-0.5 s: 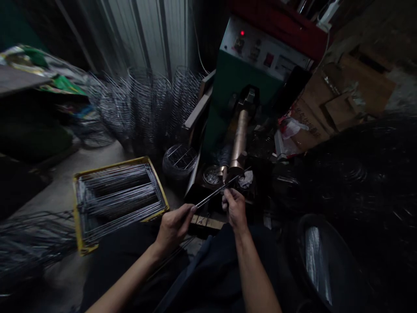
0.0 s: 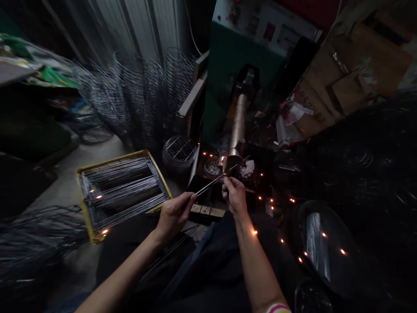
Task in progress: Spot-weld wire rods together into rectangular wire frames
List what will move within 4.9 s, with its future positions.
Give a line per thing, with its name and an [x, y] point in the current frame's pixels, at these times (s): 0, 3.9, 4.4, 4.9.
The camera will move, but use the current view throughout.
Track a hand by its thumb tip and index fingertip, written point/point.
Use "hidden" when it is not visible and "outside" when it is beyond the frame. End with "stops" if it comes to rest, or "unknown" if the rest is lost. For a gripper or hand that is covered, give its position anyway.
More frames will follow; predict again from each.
rectangular wire frame: [208, 188] hidden [165, 260] [189, 242]
short straight wire rod: hidden hidden [313, 247] [265, 233]
right hand: [225, 178]/[225, 184] [319, 239]/[316, 237] [303, 253]/[306, 237] [269, 299]/[265, 247]

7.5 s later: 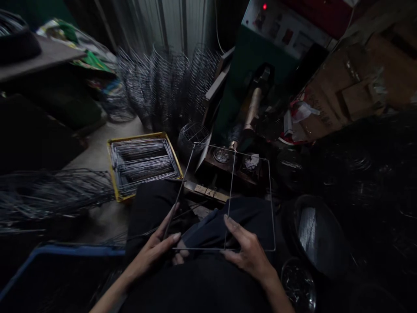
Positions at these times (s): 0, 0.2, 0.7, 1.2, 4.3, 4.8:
rectangular wire frame: [226, 198] [227, 197] [226, 190] [233, 131] hidden hidden
short straight wire rod: [231, 197] [230, 194] [231, 188] [237, 130] hidden hidden
left hand: [181, 235]/[176, 211] [182, 231]/[176, 208] [188, 221]/[178, 199] [207, 146]/[201, 133] [217, 180]/[214, 181] [217, 180]/[212, 180]
right hand: [228, 252]/[225, 217] [228, 250]/[225, 215] [226, 236]/[227, 208] [239, 157]/[245, 143] [303, 250]/[304, 252] [293, 223]/[293, 228]

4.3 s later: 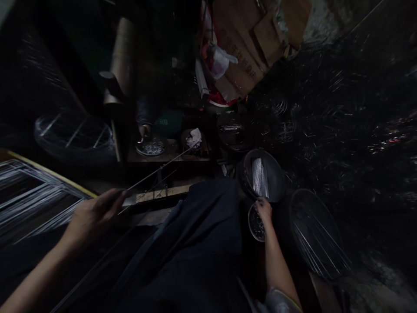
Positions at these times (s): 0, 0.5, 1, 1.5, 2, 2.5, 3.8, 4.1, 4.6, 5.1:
rectangular wire frame: [149, 187] [148, 186] [150, 181] [154, 172] [137, 167] [124, 167] [114, 162] [113, 162] [127, 146] [123, 149]
small metal piece: hidden [240, 190] [241, 182] [201, 179] [150, 164] [140, 158] [134, 147] [134, 150] [141, 143] hidden
left hand: [123, 199]/[126, 197] [123, 198]/[122, 197] [124, 192]/[124, 192] [131, 183]/[130, 186] [108, 189]/[110, 195] [96, 193]/[104, 196] [90, 185]/[98, 187] [94, 183]/[102, 185] [93, 165]/[97, 175] [102, 169]/[109, 174]
right hand: [256, 200]/[257, 201] [241, 188]/[243, 191] [242, 188]/[238, 183] [200, 181]/[200, 180] [151, 163]/[156, 169] [139, 159]/[146, 165] [133, 150]/[141, 155] [135, 149]/[143, 155] [142, 142]/[151, 148] [140, 191]/[147, 197]

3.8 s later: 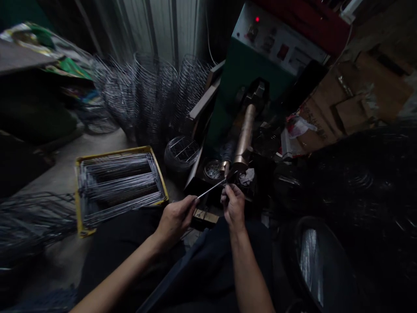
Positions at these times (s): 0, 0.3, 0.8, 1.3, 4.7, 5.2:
rectangular wire frame: [212, 190] [212, 189] [224, 180] [220, 182] hidden [174, 283]
left hand: [197, 202]/[198, 204] [199, 202]/[200, 204] [204, 189]/[201, 195] [205, 193]/[205, 196] [182, 195]/[186, 193] [126, 305]/[164, 274]
right hand: [226, 185]/[226, 189] [228, 185]/[227, 189] [233, 181]/[233, 185] [213, 218]/[213, 225] [307, 262]/[312, 266] [316, 265]/[315, 260]

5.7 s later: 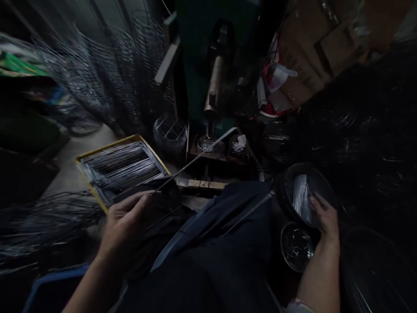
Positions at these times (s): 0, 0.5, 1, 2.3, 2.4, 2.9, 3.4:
rectangular wire frame: [202, 196] [176, 198] hidden [201, 191] [200, 195] [202, 176] [200, 189]
short straight wire rod: [311, 197] [285, 188] [260, 172] [229, 186] [227, 190] hidden hidden
left hand: [149, 197]/[151, 191] [120, 240]/[116, 220] unknown
right hand: [309, 197]/[312, 192] [278, 192]/[281, 182] [257, 206]/[257, 186] [231, 225]/[226, 203] [230, 225]/[225, 205] [218, 269]/[208, 264] [216, 285]/[213, 270]

